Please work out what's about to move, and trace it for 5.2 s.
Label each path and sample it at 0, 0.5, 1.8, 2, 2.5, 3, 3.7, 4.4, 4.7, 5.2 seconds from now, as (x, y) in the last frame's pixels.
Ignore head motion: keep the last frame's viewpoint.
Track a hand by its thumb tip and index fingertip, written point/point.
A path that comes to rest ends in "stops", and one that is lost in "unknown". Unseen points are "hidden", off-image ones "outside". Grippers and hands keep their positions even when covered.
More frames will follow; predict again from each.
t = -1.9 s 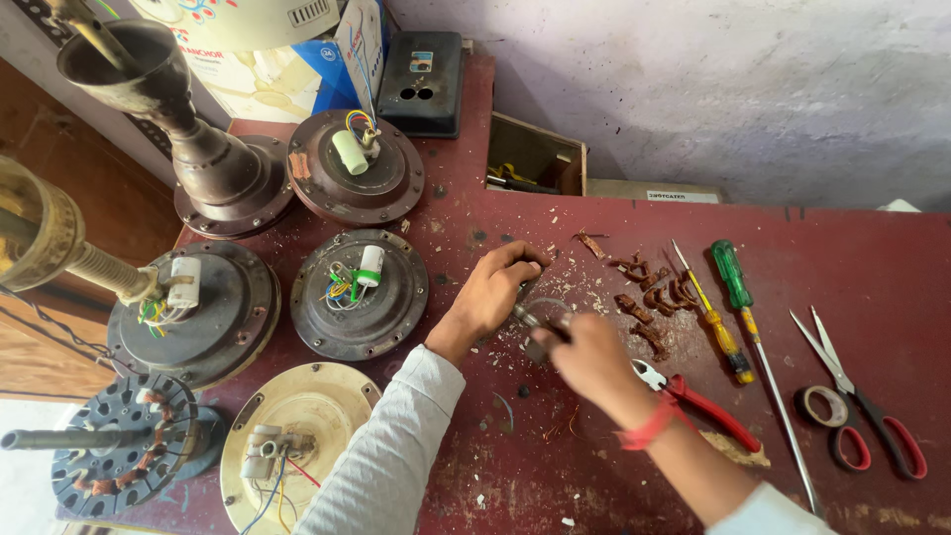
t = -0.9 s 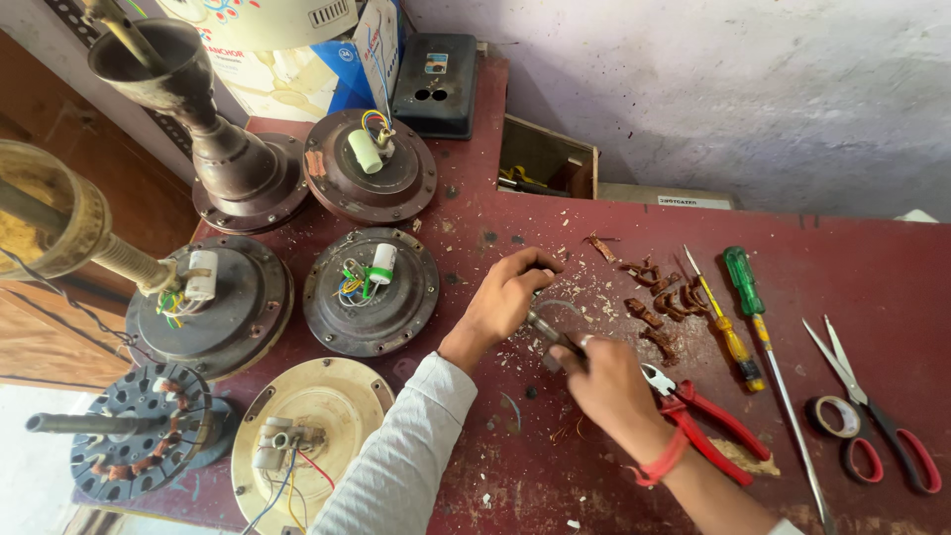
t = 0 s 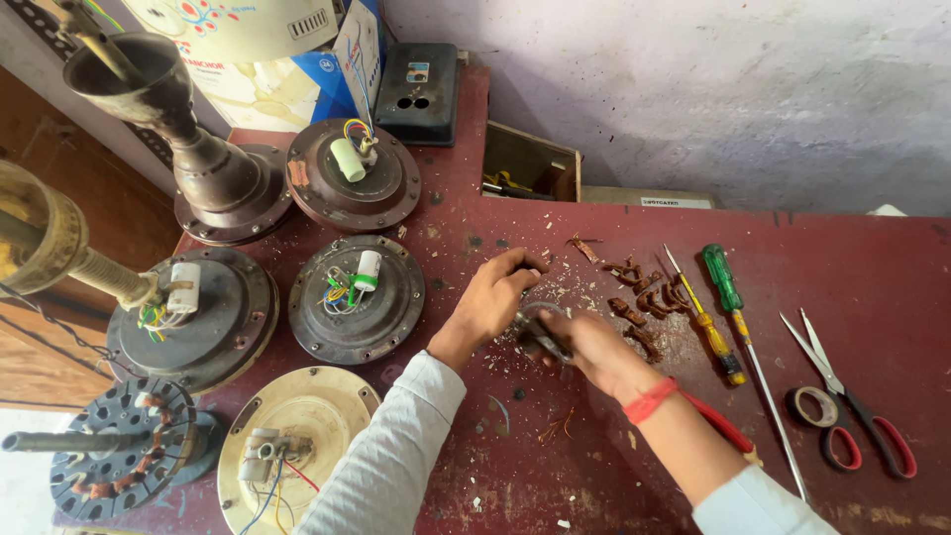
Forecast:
metal puller tool with threaded bolt: (530, 324) (544, 311) (519, 311) (516, 308) (515, 307) (517, 306) (515, 310) (522, 313) (509, 314) (511, 308)
left hand: (533, 273)/(541, 270) (546, 273)/(550, 272) (521, 263)/(532, 263) (518, 257)/(528, 261) (515, 258)/(527, 262) (514, 258)/(526, 261) (514, 262)/(528, 265) (523, 265)/(534, 268) (515, 261)/(528, 263) (517, 260)/(529, 260)
right hand: (544, 314)/(532, 333) (536, 330)/(533, 330) (523, 324)/(532, 330) (525, 319)/(532, 327) (519, 331)/(531, 326) (522, 323)/(528, 320) (527, 327)/(535, 323) (521, 300)/(517, 319) (523, 333)/(534, 334) (523, 329)/(529, 322)

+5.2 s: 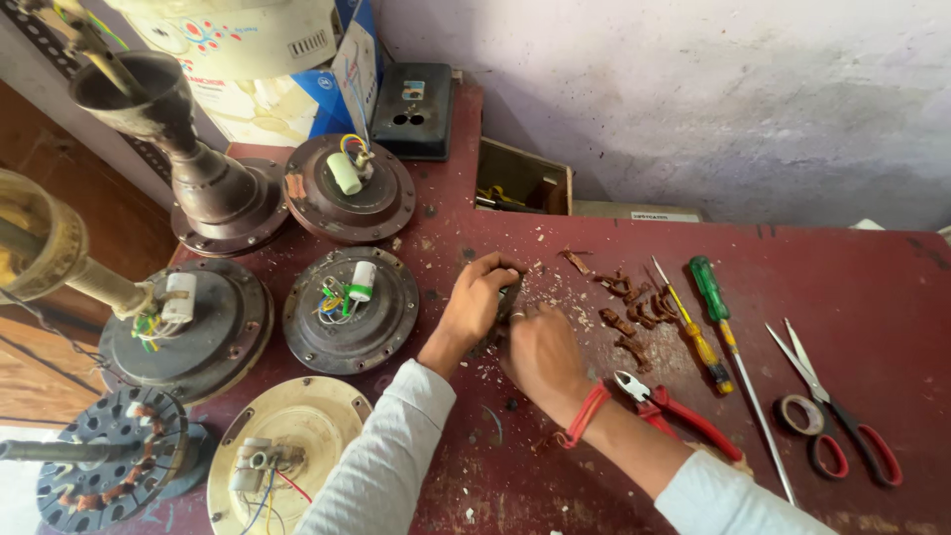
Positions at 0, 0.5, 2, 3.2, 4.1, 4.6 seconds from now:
right hand: (516, 340)/(522, 334) (523, 333)/(525, 345) (521, 317)/(512, 334) (513, 345)/(518, 332) (512, 312)/(510, 330) (533, 356)/(526, 341)

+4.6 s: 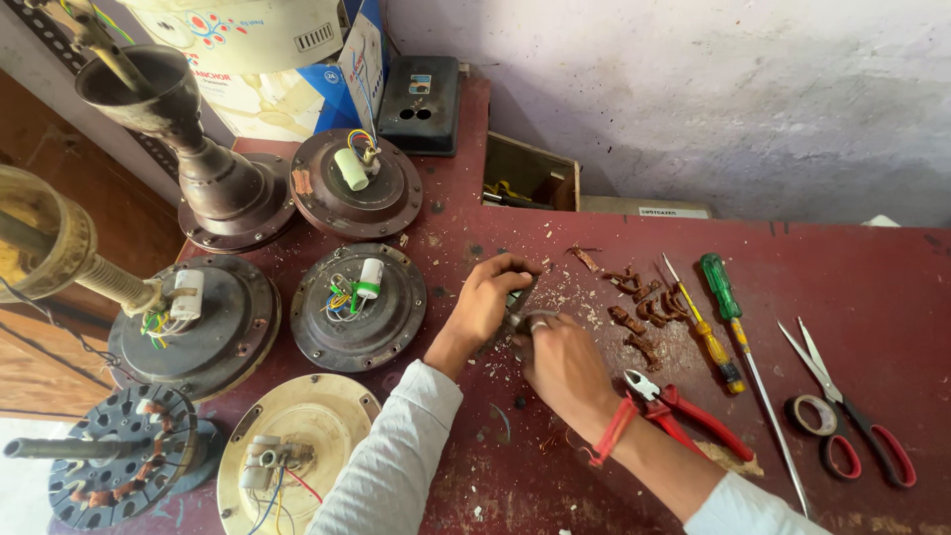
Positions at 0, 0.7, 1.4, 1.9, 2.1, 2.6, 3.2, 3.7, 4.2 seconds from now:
right hand: (540, 353)/(534, 338) (524, 314)/(518, 333) (526, 347)/(532, 339) (549, 359)/(552, 363) (555, 356)/(561, 365) (545, 362)/(549, 376) (521, 330)/(522, 344) (521, 329)/(520, 342) (551, 362)/(552, 374)

